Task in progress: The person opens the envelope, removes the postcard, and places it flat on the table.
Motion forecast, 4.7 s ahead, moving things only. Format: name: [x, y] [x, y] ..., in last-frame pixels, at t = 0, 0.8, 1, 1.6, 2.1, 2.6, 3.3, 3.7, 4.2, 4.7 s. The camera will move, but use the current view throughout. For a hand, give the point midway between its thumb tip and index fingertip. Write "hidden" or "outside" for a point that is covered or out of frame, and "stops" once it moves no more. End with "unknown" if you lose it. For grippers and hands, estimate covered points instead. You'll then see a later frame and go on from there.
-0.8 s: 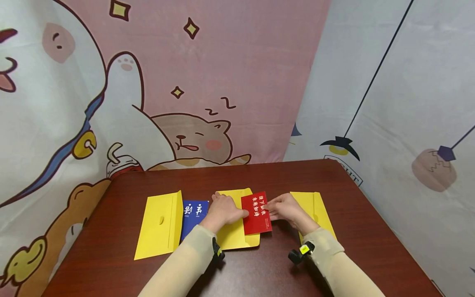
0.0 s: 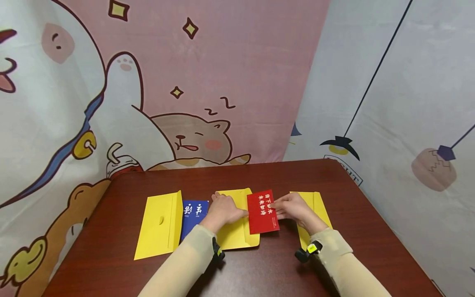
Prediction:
red postcard: [263, 212] [269, 211] [271, 210] [273, 210] [275, 209] [276, 211] [272, 215] stops
right hand: [276, 206] [282, 205] [284, 205] [288, 204] [290, 203] [289, 206] [286, 212] stops

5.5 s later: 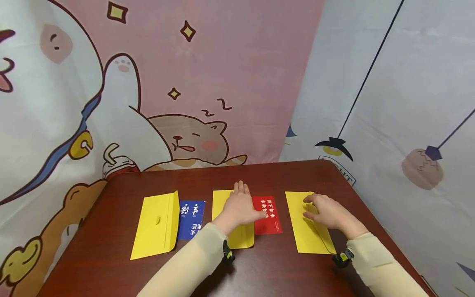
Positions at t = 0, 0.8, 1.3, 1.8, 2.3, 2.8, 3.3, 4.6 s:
left hand: [261, 200] [310, 225] [310, 225] unknown
right hand: [309, 209] [314, 221] [315, 221] [319, 220] [335, 220] [336, 224] stops

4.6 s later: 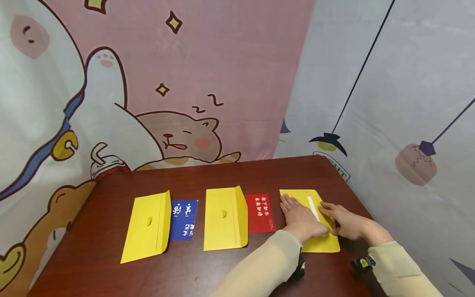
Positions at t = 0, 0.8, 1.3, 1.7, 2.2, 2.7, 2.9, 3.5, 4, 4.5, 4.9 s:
white postcard: [314, 211] [314, 211] [314, 211] [314, 212] [317, 215] [319, 216] [319, 216] [321, 216] stops
right hand: [331, 222] [330, 222] [325, 216] [322, 217] [322, 216] [327, 216] [329, 216] [330, 216] [333, 205] [334, 213] [334, 213]

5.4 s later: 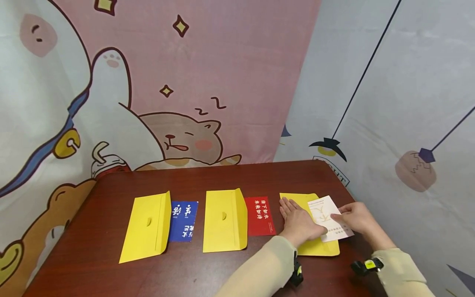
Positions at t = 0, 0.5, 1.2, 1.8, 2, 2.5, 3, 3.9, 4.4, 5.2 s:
white postcard: [329, 219] [336, 218] [343, 218] [347, 218] [350, 217] [355, 217] [350, 222] [345, 222] stops
right hand: [342, 215] [350, 215] [358, 215] [362, 215] [365, 214] [370, 214] [366, 220] [363, 226] [365, 222] [357, 193]

